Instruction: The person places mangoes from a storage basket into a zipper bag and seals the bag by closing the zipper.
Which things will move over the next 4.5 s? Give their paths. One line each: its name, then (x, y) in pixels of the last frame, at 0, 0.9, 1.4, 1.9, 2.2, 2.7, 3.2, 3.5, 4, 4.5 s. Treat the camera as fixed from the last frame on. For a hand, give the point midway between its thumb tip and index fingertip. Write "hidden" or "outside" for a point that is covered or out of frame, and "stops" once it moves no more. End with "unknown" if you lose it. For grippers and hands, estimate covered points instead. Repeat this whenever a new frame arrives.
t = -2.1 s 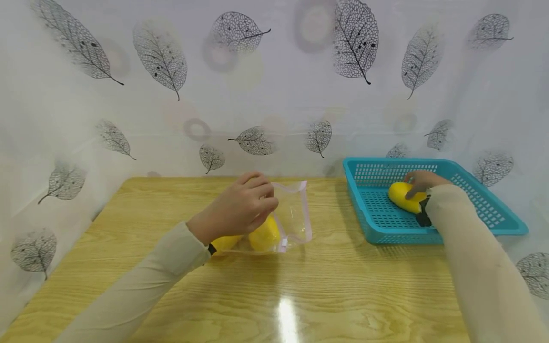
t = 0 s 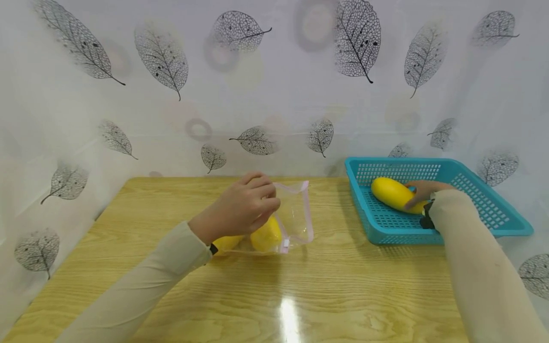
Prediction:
yellow mango: (397, 195) (392, 193) (391, 189) (394, 183) (390, 178) (382, 171) (363, 172) (356, 178) (342, 192) (324, 212)
right hand: (404, 198) (397, 195) (397, 191) (399, 186) (397, 183) (388, 176) (371, 177) (364, 183) (352, 194) (335, 214)

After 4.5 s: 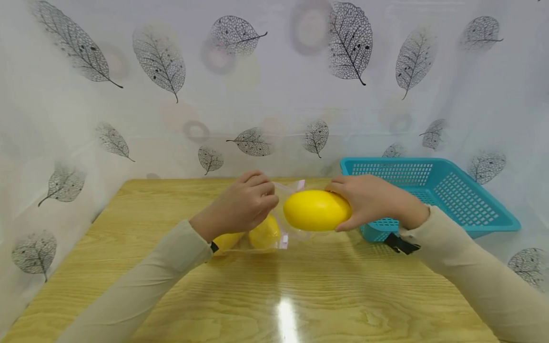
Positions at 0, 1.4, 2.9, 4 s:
yellow mango: (319, 211) (292, 199) (278, 209) (274, 214)
clear zipper bag with mangoes: (260, 221) (256, 224) (244, 234) (247, 233)
left hand: (270, 205) (273, 205) (268, 201) (272, 227)
right hand: (330, 212) (299, 201) (292, 193) (278, 176)

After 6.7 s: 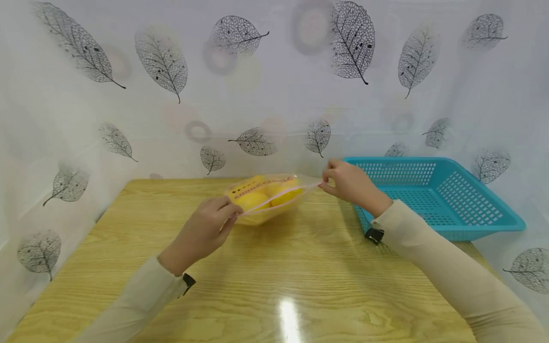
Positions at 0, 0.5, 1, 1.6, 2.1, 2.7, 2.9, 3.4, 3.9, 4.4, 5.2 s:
yellow mango: (284, 194) (282, 212) (278, 205) (285, 196) (289, 196) (288, 210) (285, 217) (294, 199) stops
left hand: (238, 216) (241, 210) (227, 214) (230, 221) (235, 220) (237, 218) (238, 217) (235, 220) (234, 219) (236, 218) (227, 214)
right hand: (322, 188) (298, 200) (294, 196) (305, 191) (313, 190) (282, 212) (266, 219) (264, 212) (254, 213) (245, 219) (259, 216)

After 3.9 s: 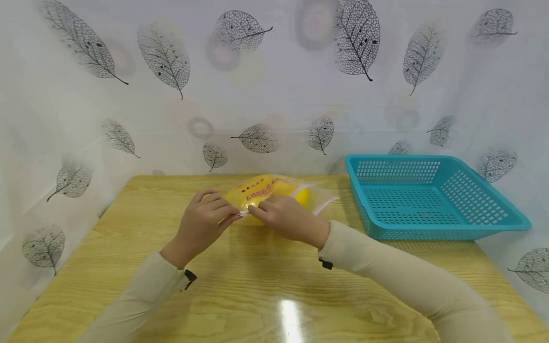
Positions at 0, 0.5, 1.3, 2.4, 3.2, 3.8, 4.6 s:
left hand: (237, 216) (238, 215) (230, 211) (229, 213) (222, 216) (241, 211) (248, 208)
right hand: (256, 211) (247, 217) (261, 213) (258, 210) (277, 209) (275, 206) (286, 207)

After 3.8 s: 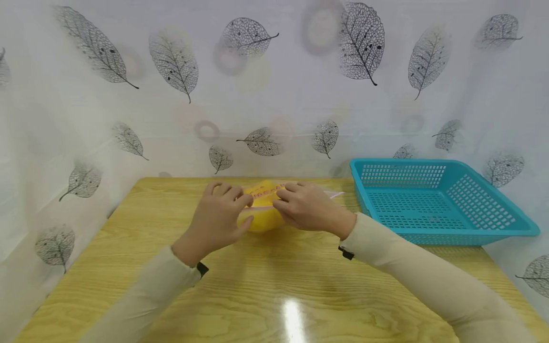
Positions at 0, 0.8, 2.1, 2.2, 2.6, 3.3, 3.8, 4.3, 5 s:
yellow mango: hidden hidden (284, 206) (284, 206) (282, 207) (283, 211) (281, 215) (278, 220) (277, 240)
clear zipper bag with mangoes: (268, 206) (270, 206) (269, 205) (268, 205) (266, 205) (266, 207) (265, 208) (263, 210) (264, 222)
left hand: (247, 212) (254, 209) (238, 214) (236, 215) (234, 218) (248, 225) (246, 226) (242, 230) (246, 256)
right hand: (280, 208) (291, 208) (315, 206) (318, 206) (323, 209) (318, 214) (316, 218) (314, 225) (304, 224)

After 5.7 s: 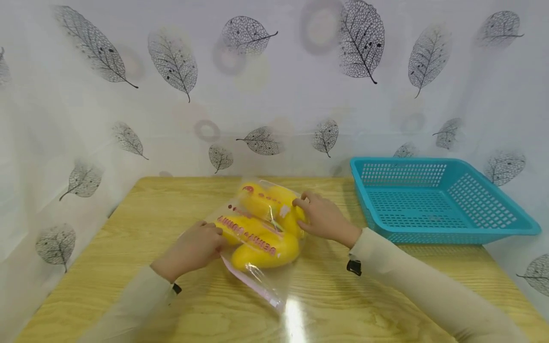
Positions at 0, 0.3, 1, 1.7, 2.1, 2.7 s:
yellow mango: (262, 254) (251, 247) (215, 224) (203, 212) (205, 218) (200, 217)
clear zipper bag with mangoes: (260, 234) (255, 230) (229, 209) (217, 202) stops
left hand: (218, 256) (206, 240) (185, 202) (180, 186) (200, 192) (198, 204)
right hand: (294, 215) (293, 218) (267, 219) (250, 215) (248, 212) (240, 212)

